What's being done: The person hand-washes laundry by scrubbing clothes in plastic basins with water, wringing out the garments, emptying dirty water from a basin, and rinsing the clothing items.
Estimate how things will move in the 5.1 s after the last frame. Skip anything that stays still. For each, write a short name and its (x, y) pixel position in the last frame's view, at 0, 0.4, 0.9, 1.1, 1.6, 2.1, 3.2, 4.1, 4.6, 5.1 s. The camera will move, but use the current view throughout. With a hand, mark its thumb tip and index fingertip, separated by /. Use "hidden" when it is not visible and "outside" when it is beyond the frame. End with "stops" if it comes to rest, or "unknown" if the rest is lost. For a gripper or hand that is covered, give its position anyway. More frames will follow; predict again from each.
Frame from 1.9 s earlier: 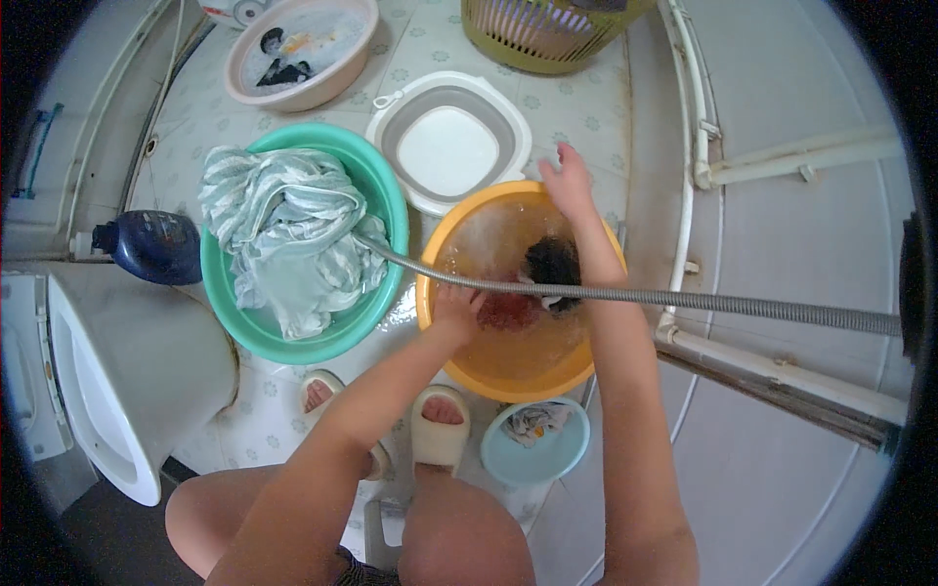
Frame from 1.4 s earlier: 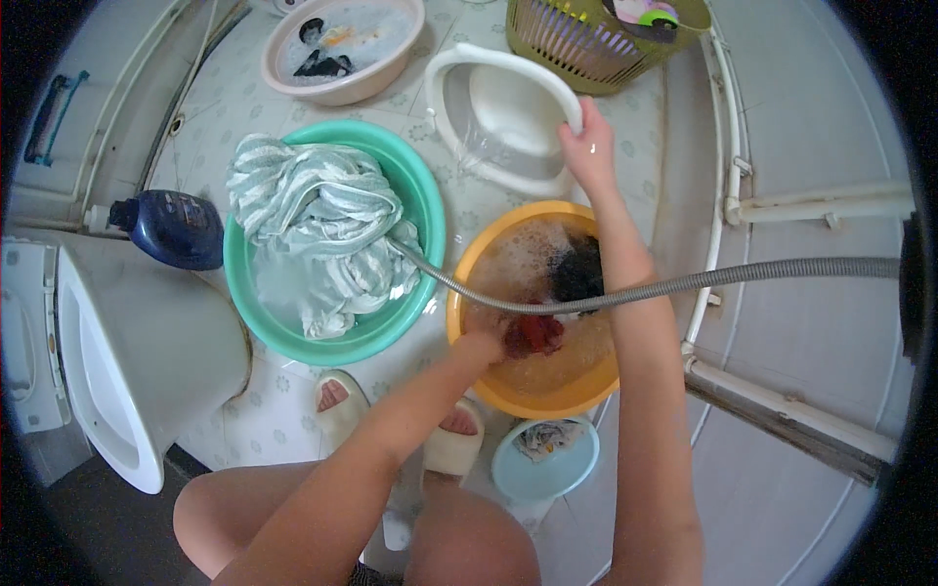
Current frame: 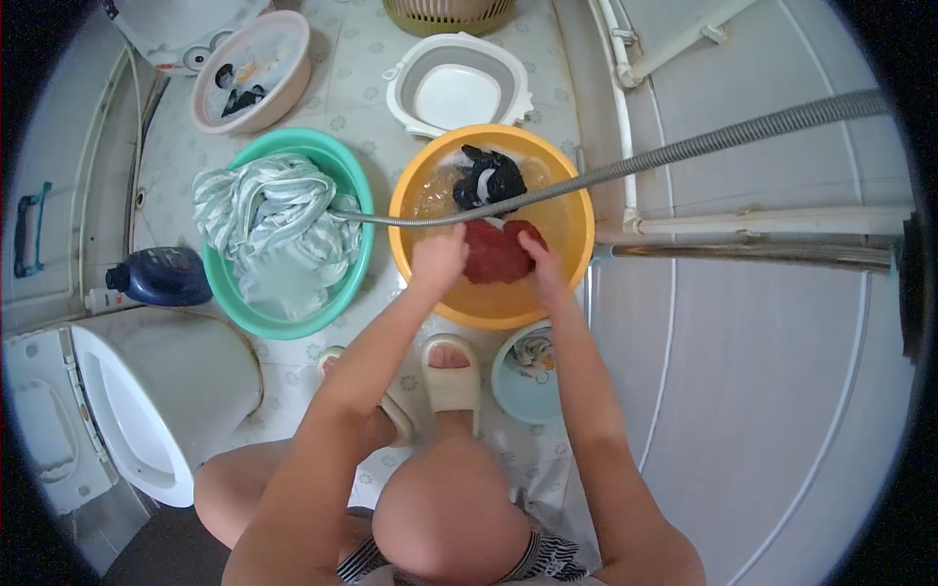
red garment: (497, 251) (493, 278) (560, 246) (560, 238) (488, 83) (459, 76) stops
black and white garment: (488, 180) (488, 180) (488, 180) (488, 180) (461, 203) (484, 208) (497, 205) (566, 226) (527, 104) (493, 85)
left hand: (479, 249)/(477, 234) (483, 240)/(480, 244) (566, 269)/(556, 254) (568, 267)/(562, 259) (489, 258)/(478, 231) (496, 236)/(489, 202) (478, 235)/(473, 218) (572, 242)/(562, 230) (521, 249)/(503, 218) (444, 266)/(440, 264)
right hand: (533, 233)/(522, 229) (492, 248)/(498, 244) (583, 234)/(553, 234) (564, 238)/(550, 238) (568, 97)/(565, 106) (519, 213)/(514, 217) (498, 232)/(517, 205) (578, 220)/(560, 205) (587, 69)/(560, 83) (562, 273)/(562, 274)

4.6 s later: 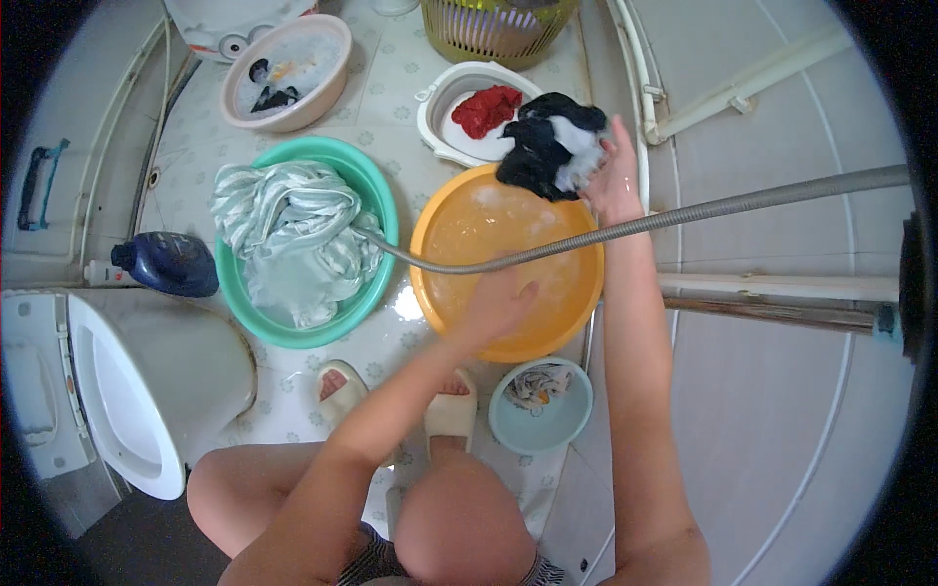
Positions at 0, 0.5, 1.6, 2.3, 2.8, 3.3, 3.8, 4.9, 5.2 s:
black and white garment: (553, 145) (520, 122) stops
orange plastic basin: (507, 262) (520, 260) (517, 261) (535, 238) (545, 240) (513, 253) stops
green and white striped cloth: (295, 233) (295, 233) (295, 233) (295, 233) (295, 233) (295, 233) (295, 233) (317, 224) (306, 225)
metal shower head with hose: (365, 234) (365, 234) (365, 234) (365, 234) (365, 234) (365, 234) (365, 234) (359, 230) (318, 227)
left hand: (535, 286)/(521, 254) (457, 293)/(453, 290) (450, 319)/(420, 279) (459, 321)/(448, 306) (325, 279)/(323, 256) (300, 305)/(291, 295) (320, 311)/(312, 310) stops
right hand: (618, 121)/(589, 130) (566, 311)/(565, 311) (524, 386)/(540, 381) (578, 293)/(579, 293) (547, 314)/(542, 322) (409, 273)/(408, 253) (389, 238)/(398, 234) (355, 233)/(368, 240) (330, 222)/(350, 212)

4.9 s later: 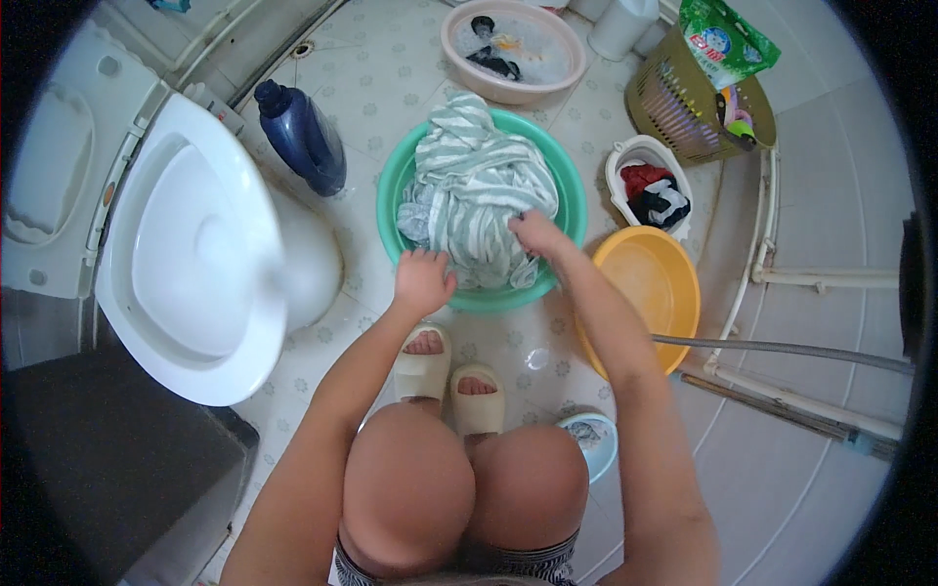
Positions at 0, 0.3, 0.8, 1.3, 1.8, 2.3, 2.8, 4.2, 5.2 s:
green and white striped cloth: (476, 195) (473, 190) (473, 190) (473, 190) (473, 190) (473, 190) (473, 190) (489, 190) (486, 159)
metal shower head with hose: (520, 223) (519, 205) (550, 266) (497, 202) (437, 228) (415, 223) (552, 207) hidden (540, 184)
light grey underwear: (415, 220) (415, 220) (415, 220) (415, 220) (415, 220) (415, 220) (415, 220) (436, 176) (436, 210)
left hand: (451, 273)/(442, 263) (441, 273)/(432, 265) (442, 275)/(432, 265) (461, 244)/(462, 244) (456, 250)/(448, 248) (448, 239)/(435, 241) (448, 260)/(439, 248) (442, 216)/(438, 185) (401, 206)/(389, 188)
right hand: (507, 222)/(510, 233) (527, 207)/(539, 208) (599, 324)/(611, 322) (535, 289)/(526, 292) (524, 271)/(517, 281) (515, 253)/(533, 233) (585, 271)/(590, 259) (489, 176)/(485, 170) (469, 241)/(485, 233)

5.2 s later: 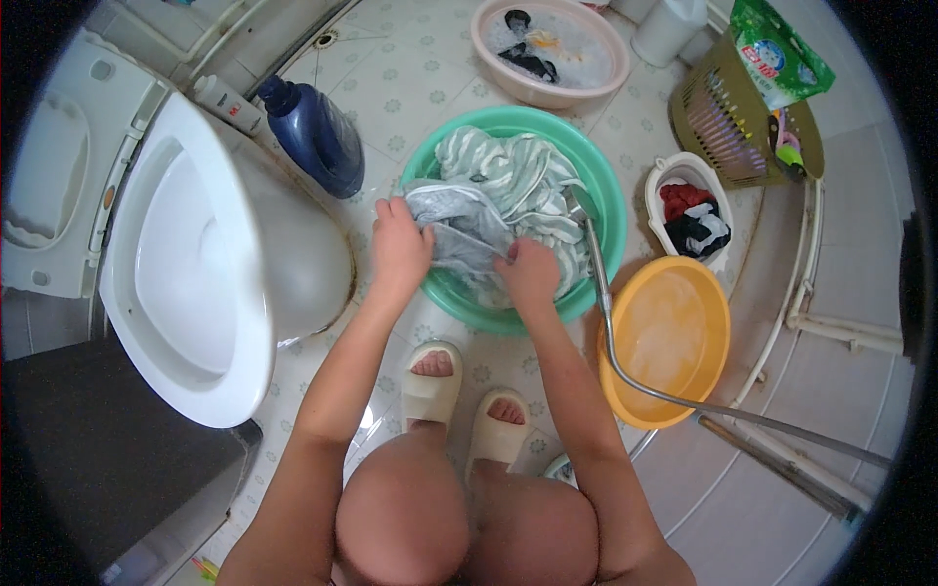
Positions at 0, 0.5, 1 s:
light grey underwear: (462, 234) (544, 299) (571, 362)
left hand: (425, 221)/(413, 201) (456, 226)/(453, 205) (382, 128)/(382, 89)
right hand: (499, 262)/(518, 254) (623, 247)/(636, 255) (675, 274)/(678, 246)

